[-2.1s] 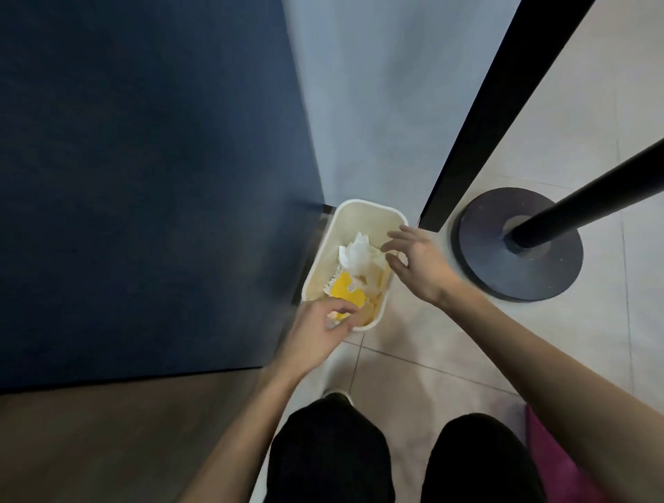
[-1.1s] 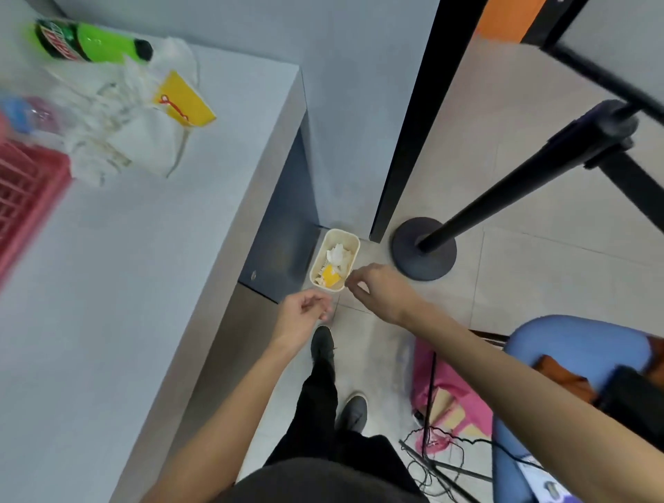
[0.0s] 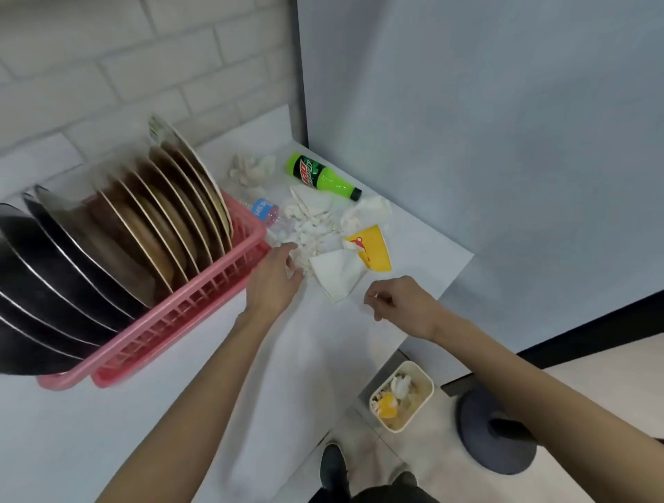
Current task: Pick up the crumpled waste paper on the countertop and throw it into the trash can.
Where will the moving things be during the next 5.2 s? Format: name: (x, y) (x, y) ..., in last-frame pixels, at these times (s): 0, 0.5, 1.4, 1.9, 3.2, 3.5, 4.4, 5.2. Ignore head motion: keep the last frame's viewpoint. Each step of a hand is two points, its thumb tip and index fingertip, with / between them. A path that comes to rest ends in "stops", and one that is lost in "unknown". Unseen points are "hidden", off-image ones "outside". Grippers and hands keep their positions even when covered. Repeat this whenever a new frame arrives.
crumpled white tissue: (299, 259) (292, 278) (267, 344) (266, 343) (373, 421) outside (399, 472) (399, 409)
crumpled white tissue: hidden (295, 244) (285, 268) (317, 287) (448, 468) outside outside (427, 427)
left hand: (299, 270)/(295, 247) (289, 282)/(286, 284) (251, 353)/(266, 335) (284, 333)/(281, 337) (398, 416)/(394, 444) (442, 502)/outside (408, 454)/(405, 480) (399, 413)/(407, 410)
right hand: (374, 299)/(369, 309) (360, 274)/(354, 280) (285, 266)/(281, 259) (309, 293)/(318, 285) (420, 449)/(414, 463) outside outside (425, 428)/(423, 423)

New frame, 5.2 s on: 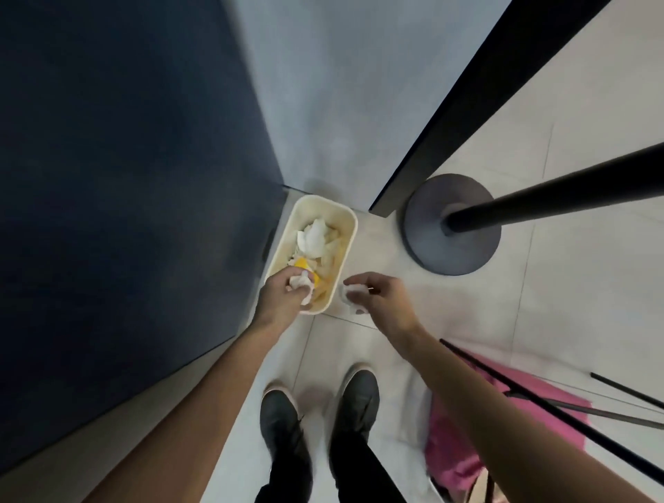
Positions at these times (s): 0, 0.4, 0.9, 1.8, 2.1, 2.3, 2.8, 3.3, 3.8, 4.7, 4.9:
crumpled white tissue: (302, 285) (312, 266) hidden hidden hidden hidden hidden hidden hidden hidden hidden
crumpled white tissue: (353, 296) (351, 269) (336, 234) hidden hidden hidden hidden hidden hidden hidden hidden
left hand: (305, 290)/(313, 281) (326, 269)/(314, 254) (326, 304)/(326, 287) (258, 335)/(274, 305) unknown
right hand: (352, 296)/(346, 289) (349, 269)/(344, 264) (339, 243)/(324, 225) (362, 340)/(317, 311) unknown

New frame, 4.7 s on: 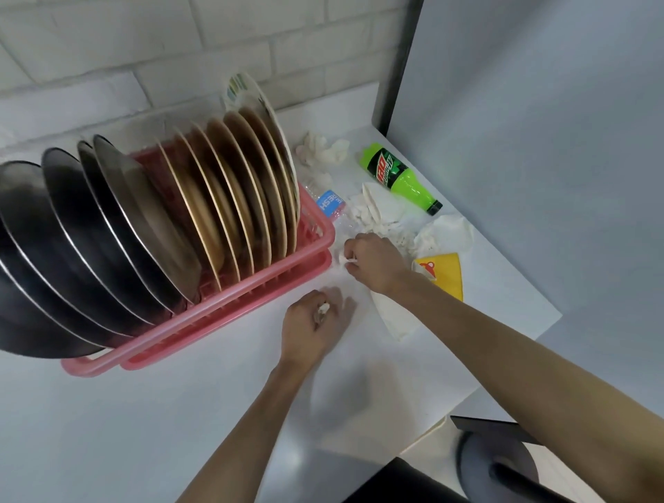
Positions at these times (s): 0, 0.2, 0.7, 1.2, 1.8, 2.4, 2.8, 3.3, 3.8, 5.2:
small white tissue scrap: (323, 309) (322, 309) (321, 312) (309, 311) (310, 342) (324, 349) (397, 412) (440, 485) outside hidden
wrinkled white tissue: (350, 254) (367, 247) (380, 273) (376, 286) (319, 383) hidden hidden hidden hidden (428, 438)
left hand: (340, 305)/(341, 313) (336, 303)/(341, 311) (332, 308)/(341, 314) (314, 309)/(328, 313) (317, 340)/(324, 345) (336, 353)/(350, 358) (436, 408)/(398, 428) outside outside (400, 442)/(402, 436)
right hand: (349, 259)/(349, 253) (357, 254)/(365, 254) (386, 263)/(373, 250) (348, 280)/(371, 296) (332, 407)/(335, 382) (365, 363)/(387, 389) (452, 420)/(455, 464) outside outside (426, 438)/(422, 432)

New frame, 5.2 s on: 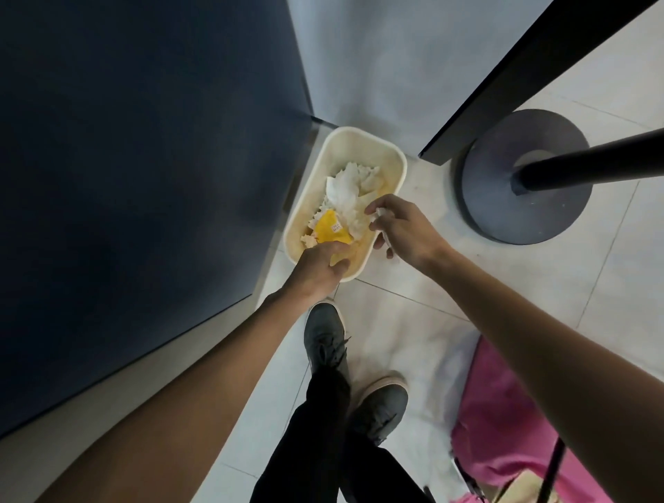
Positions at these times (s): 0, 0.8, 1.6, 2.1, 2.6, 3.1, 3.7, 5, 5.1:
left hand: (345, 259)/(347, 247) (316, 261)/(329, 256) (394, 361)/(419, 346) unknown
right hand: (378, 223)/(366, 218) (369, 236)/(362, 244) (515, 432)/(460, 378) unknown

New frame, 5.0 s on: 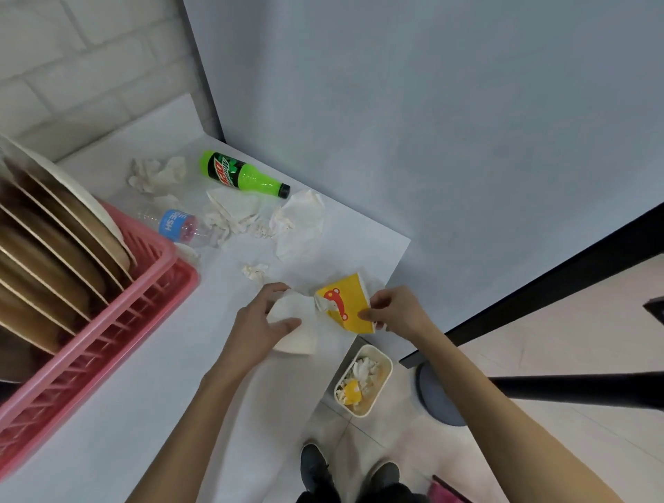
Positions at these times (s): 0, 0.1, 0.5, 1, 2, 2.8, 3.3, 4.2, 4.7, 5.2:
flattened white paper cup: (295, 323) (308, 329) (369, 377) (386, 462) (361, 393) (354, 391) stops
flattened yellow paper cup: (347, 304) (361, 314) (423, 372) (442, 470) (392, 414) (376, 380) (366, 367) stops
left hand: (299, 321)/(290, 290) (312, 328)/(303, 295) (373, 376)/(367, 342) (377, 463)/(367, 450) (355, 396)/(351, 391) (347, 398)/(349, 394) (352, 402)/(357, 403) (399, 421)/(398, 400) (394, 409)/(394, 386) (291, 336)/(300, 321)
right hand: (361, 316)/(368, 317) (376, 327)/(382, 329) (438, 384)/(448, 388) (464, 488)/(471, 494) (401, 421)/(402, 424) (382, 388)/(383, 392) (384, 403)/(381, 405) (418, 444)/(415, 422) (438, 401)/(438, 364) (355, 333)/(350, 310)

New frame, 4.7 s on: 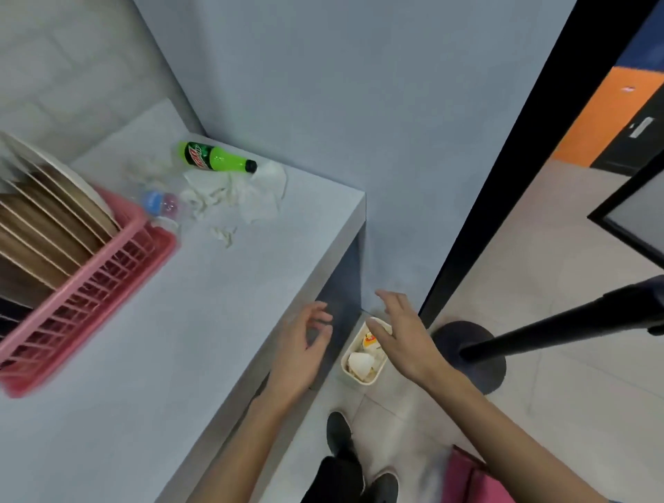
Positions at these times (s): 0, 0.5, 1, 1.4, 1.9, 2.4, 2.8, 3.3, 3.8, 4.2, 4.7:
thin white tissue: (258, 206) (258, 206) (258, 206) (256, 223) (272, 218) hidden hidden hidden hidden hidden hidden
left hand: (328, 325)/(328, 306) (237, 271)/(243, 258) (233, 247)/(229, 227) (227, 245)/(231, 236) (219, 237)/(226, 241) (231, 234)/(227, 254) (235, 234)/(240, 249) (276, 239)/(262, 271) (361, 313)/(353, 345) (373, 356)/(374, 377) (367, 361)/(370, 369)
right hand: (369, 317)/(374, 289) (291, 264)/(290, 248) (270, 233)/(265, 221) (261, 226)/(253, 208) (264, 216)/(272, 227) (276, 231)/(280, 239) (263, 232)/(278, 254) (298, 253)/(314, 265) (381, 335)/(400, 355) (400, 376)/(424, 400) (385, 369)/(397, 386)

